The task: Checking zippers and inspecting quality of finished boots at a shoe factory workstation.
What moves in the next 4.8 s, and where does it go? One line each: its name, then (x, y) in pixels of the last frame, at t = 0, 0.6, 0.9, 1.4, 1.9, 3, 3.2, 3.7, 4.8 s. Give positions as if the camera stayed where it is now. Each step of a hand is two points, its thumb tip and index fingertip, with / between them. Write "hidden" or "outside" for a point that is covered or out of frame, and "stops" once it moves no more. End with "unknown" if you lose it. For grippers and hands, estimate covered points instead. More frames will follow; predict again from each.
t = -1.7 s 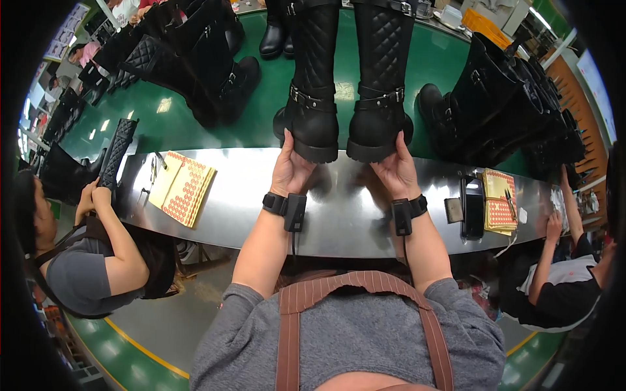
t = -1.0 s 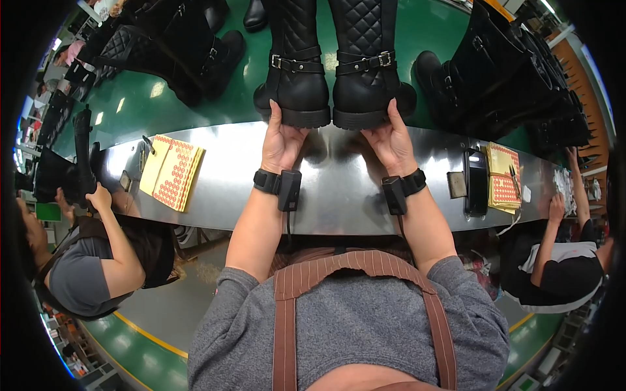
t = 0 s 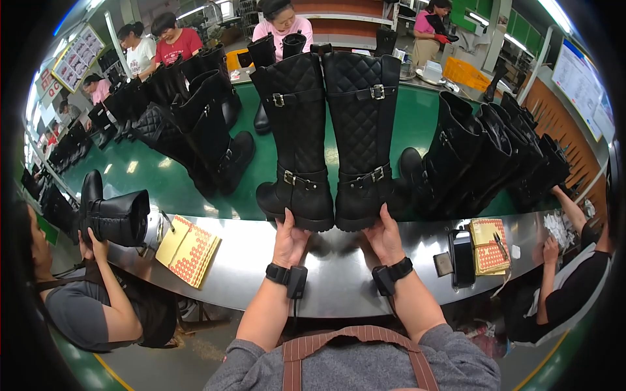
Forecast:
tall black quilted boot: (296, 147) (303, 166) (302, 161) (309, 152) (363, 183) (414, 155) (415, 155) (386, 230) (346, 93)
tall black quilted boot: (364, 145) (364, 164) (363, 160) (359, 151) (418, 223) (380, 243) (382, 246) (334, 197) (319, 92)
left hand: (287, 210)/(288, 196) (286, 206)/(287, 197) (285, 209)/(289, 197) (293, 209)/(320, 199) (321, 222)/(337, 211) (337, 275)/(347, 226) (339, 275)/(348, 223) (271, 205)/(277, 195) (271, 208)/(278, 206)
right hand: (385, 205)/(370, 198) (386, 199)/(372, 198) (385, 201)/(371, 200) (374, 217)/(350, 210) (377, 249)/(370, 200) (439, 258)/(436, 216) (452, 278)/(445, 239) (366, 127)/(402, 110) (323, 201)/(324, 190)

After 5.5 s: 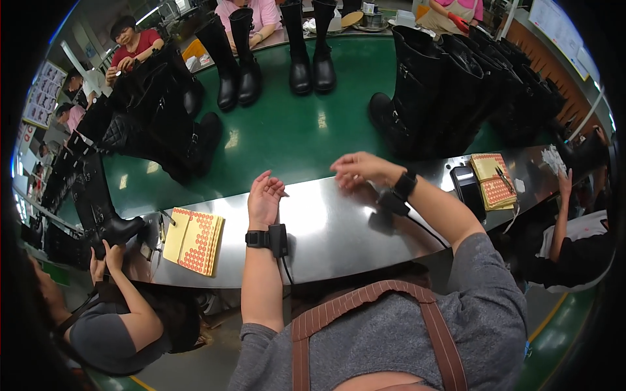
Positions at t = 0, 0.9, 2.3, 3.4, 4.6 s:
tall black quilted boot: (323, 51) (320, 54) (326, 159) (314, 153) (330, 159)
left hand: (266, 178)/(269, 172) (272, 181)/(276, 178) (330, 160)/(313, 146) (313, 155)/(302, 141) (338, 168)/(315, 148)
right hand: (338, 167)/(335, 171) (326, 87)/(327, 96) (348, 182)/(348, 171) (336, 178)/(343, 173) (350, 190)/(350, 172)

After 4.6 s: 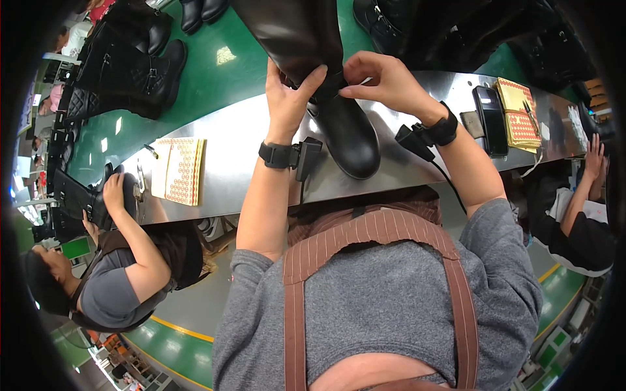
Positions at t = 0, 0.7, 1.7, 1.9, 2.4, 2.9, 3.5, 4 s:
tall black quilted boot: (315, 59) (273, 48) outside stops
tall black quilted boot: (396, 22) (396, 22) (396, 22) (396, 22) (396, 22) (396, 22) (363, 3) (248, 89)
tall black quilted boot: outside outside outside outside outside outside (412, 26) (485, 97)
left hand: (325, 69)/(296, 47) (291, 57)/(261, 47) (258, 80)/(264, 75) (261, 81)/(266, 76) (258, 78)/(261, 75) (262, 77)/(265, 73) (324, 90)/(277, 47) (303, 127)/(297, 122)
right hand: (343, 96)/(344, 73) (379, 106)/(358, 126) outside (296, 1)/outside (327, 77)/(323, 60) outside outside (396, 184)/(452, 97)

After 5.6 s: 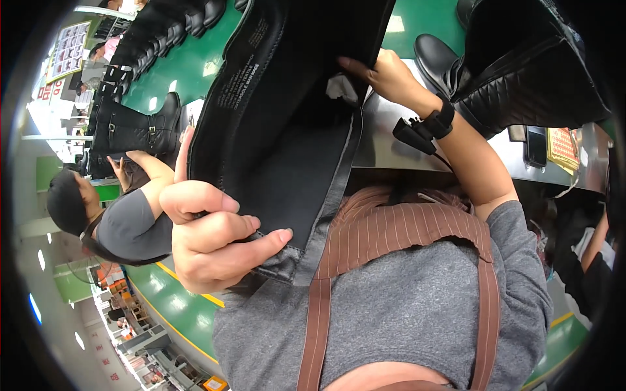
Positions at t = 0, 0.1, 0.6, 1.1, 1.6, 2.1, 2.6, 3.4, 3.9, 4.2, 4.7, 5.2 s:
tall black quilted boot: (284, 127) (288, 121) (279, 85) (285, 86) (280, 63) (280, 68) (280, 68) (295, 68) (287, 90) (290, 84) (225, 120) (495, 133)
tall black quilted boot: (518, 78) (518, 78) (518, 78) (518, 78) (518, 78) (518, 72) (536, 56) (501, 52) (487, 76) (494, 74) (389, 82) (431, 1)
left hand: (254, 268)/(285, 237) (274, 261)/(288, 210) (344, 120)/(273, 106) (352, 132)/(342, 121) (359, 127)/(323, 108) (442, 110)/(437, 96) (471, 91)/(467, 108) (337, 148)/(305, 104) (340, 106)/(357, 91) (346, 108)/(368, 88) (367, 111)/(363, 93) (344, 96)/(326, 50)
right hand: (341, 63)/(344, 60) (344, 62)/(346, 61) (369, 118)/(367, 117) (358, 109)/(365, 128) (369, 66)/(365, 113) (464, 129)/(480, 103) (463, 122)/(469, 105) (458, 131)/(460, 99) (452, 107)/(430, 100) (459, 111)/(434, 97) (419, 99)/(427, 51) (445, 59)/(408, 62)

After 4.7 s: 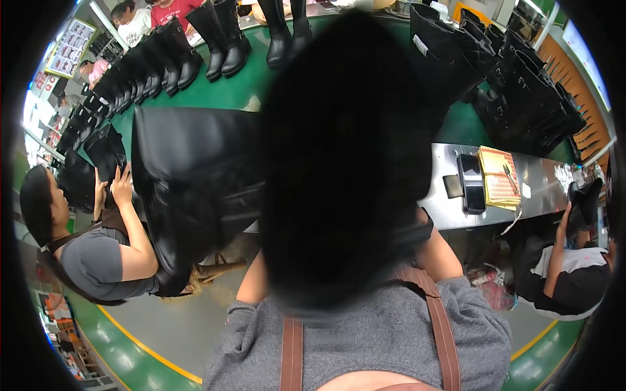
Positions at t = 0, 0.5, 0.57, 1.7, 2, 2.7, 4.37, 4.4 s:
tall black quilted boot: (201, 181) (435, 193) (435, 189) (274, 114) (276, 111) (263, 100) (279, 110) (285, 112)
tall black quilted boot: (347, 161) (384, 93) (380, 96) (342, 101) (341, 95) (343, 81) (360, 95) (359, 94)
left hand: (325, 185)/(321, 169) (310, 171)/(298, 132) (307, 157)/(315, 139) (252, 172)/(273, 157) (258, 176)/(278, 161) (259, 186)/(270, 168) (270, 191)/(289, 176) (271, 190)/(298, 176)
right hand: (368, 173)/(377, 133) (392, 137)/(361, 142) (395, 140)/(363, 144) (383, 143)/(356, 143) (382, 147)/(355, 144) (381, 158)/(357, 150) (380, 173)/(357, 166) (376, 175)/(353, 168)

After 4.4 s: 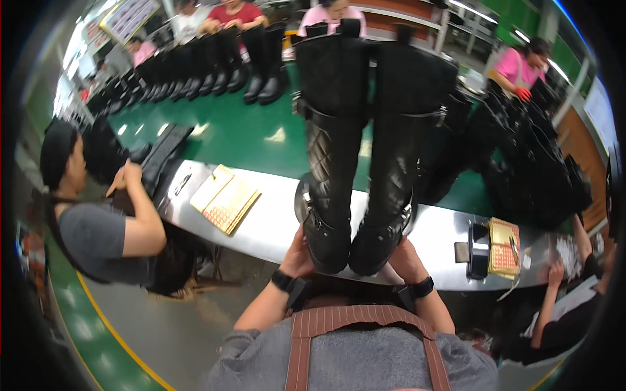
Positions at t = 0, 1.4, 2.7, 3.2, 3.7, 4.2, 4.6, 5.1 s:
tall black quilted boot: (330, 156) (377, 116) (381, 86) (383, 78) stops
tall black quilted boot: (399, 156) (365, 200) (361, 85) (362, 78) stops
pair of black quilted boots: (458, 147) (458, 147) (458, 147) (458, 147) (458, 147) (432, 126) (366, 119) (280, 103)
left hand: (302, 226)/(328, 218) (348, 229)/(334, 186) (277, 185)/(284, 182) (277, 183)/(282, 181) (297, 186)/(299, 181) (454, 162)/(427, 130) (364, 112)/(346, 120) (288, 111)/(272, 114)
right hand: (400, 232)/(378, 222) (429, 217)/(421, 177) (366, 62)/(374, 42) (347, 205)/(347, 204) (395, 213)/(388, 215) (394, 216)/(396, 215) (392, 214)/(388, 216) (393, 217)/(388, 218)

